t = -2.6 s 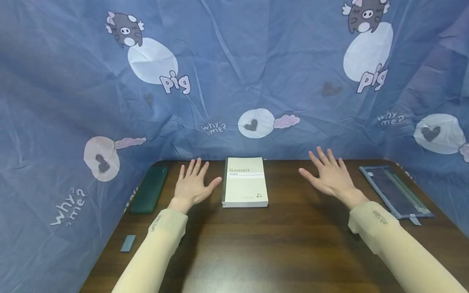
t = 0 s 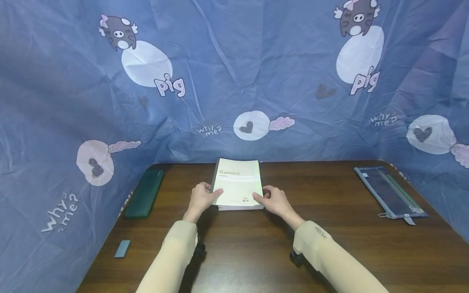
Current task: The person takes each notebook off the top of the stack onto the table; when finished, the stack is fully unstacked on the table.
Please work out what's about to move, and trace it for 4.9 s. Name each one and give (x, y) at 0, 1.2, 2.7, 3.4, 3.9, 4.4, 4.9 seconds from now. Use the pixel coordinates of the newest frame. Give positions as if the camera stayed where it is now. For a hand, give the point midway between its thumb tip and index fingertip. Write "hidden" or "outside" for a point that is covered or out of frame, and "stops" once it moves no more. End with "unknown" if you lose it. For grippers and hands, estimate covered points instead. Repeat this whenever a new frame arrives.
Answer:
cream notebook with gray spine: (237, 182) (196, 187) stops
left hand: (214, 187) (177, 191) (178, 197) (212, 183) (219, 186) stops
right hand: (255, 189) (255, 190) (255, 190) (256, 185) (255, 182) (255, 185) (263, 184)

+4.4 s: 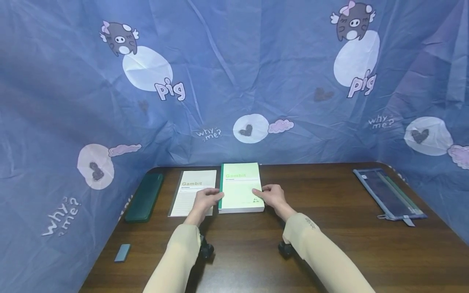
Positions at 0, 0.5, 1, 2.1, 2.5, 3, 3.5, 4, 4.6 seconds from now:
light green notebook with green spine: (241, 186) (249, 185) (272, 181) (287, 189) stops
right hand: (255, 187) (262, 186) (282, 182) (300, 190) (301, 192) (303, 192) (286, 181) (260, 184) (254, 189)

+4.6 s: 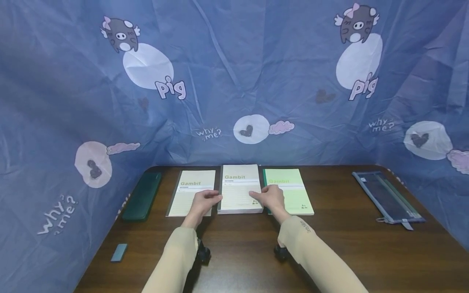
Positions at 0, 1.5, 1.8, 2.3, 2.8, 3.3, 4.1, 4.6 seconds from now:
cream notebook with gray spine: (240, 187) (259, 185) (279, 181) (314, 179) (333, 185) (330, 190) stops
right hand: (253, 190) (273, 184) (292, 181) (325, 180) (347, 184) (346, 192) (345, 196) (345, 198)

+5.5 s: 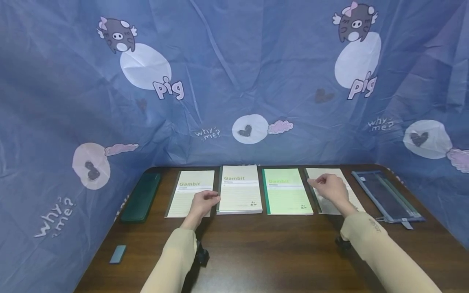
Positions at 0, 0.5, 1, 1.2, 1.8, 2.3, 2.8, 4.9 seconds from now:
cream notebook with gray spine: (240, 188) (240, 188) (240, 188) (240, 188) (243, 188) (255, 190) (285, 191) (363, 255)
right hand: (307, 181) (263, 186) (250, 191) (248, 193) (254, 188) (268, 184) (297, 187) (381, 255)

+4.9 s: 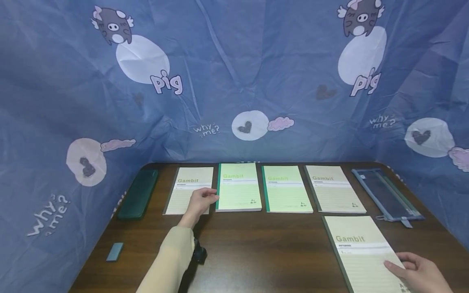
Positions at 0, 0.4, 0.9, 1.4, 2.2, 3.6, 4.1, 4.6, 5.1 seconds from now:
light green notebook with green spine: (239, 186) (239, 186) (239, 186) (239, 186) (239, 186) (237, 187) (238, 187) (240, 187) (249, 188)
right hand: (381, 254) (381, 257) (381, 257) (375, 241) (310, 200) (251, 188) (248, 189) (250, 188) (260, 183)

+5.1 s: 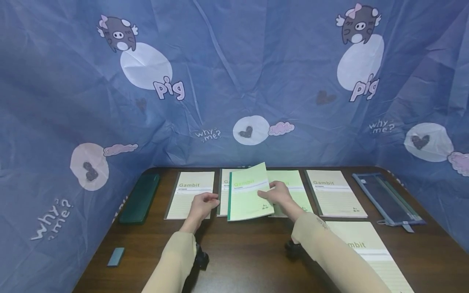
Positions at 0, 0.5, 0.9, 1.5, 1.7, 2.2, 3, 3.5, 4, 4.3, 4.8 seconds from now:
light green notebook with green spine: (250, 192) (272, 205) (292, 226) (305, 253) (305, 256) (305, 258) stops
right hand: (261, 187) (283, 200) (302, 221) (313, 247) (314, 251) (316, 255) (315, 259) (315, 259) (313, 251) (301, 232) (279, 199)

